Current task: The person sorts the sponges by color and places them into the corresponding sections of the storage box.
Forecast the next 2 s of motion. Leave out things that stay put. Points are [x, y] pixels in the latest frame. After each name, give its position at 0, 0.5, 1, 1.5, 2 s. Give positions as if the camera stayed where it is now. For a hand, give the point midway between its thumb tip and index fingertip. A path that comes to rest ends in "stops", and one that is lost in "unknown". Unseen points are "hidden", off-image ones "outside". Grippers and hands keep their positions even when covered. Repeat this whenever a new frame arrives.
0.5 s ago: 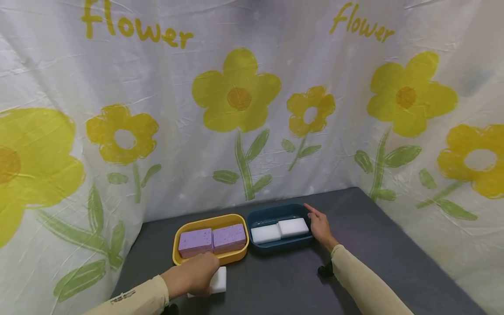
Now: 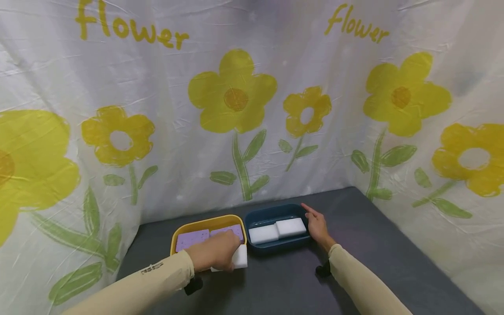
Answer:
white sponge: [235, 257] [252, 230] [269, 223] [269, 226] [268, 229]
left hand: [231, 258] [247, 233] [264, 227] [263, 229] [262, 232]

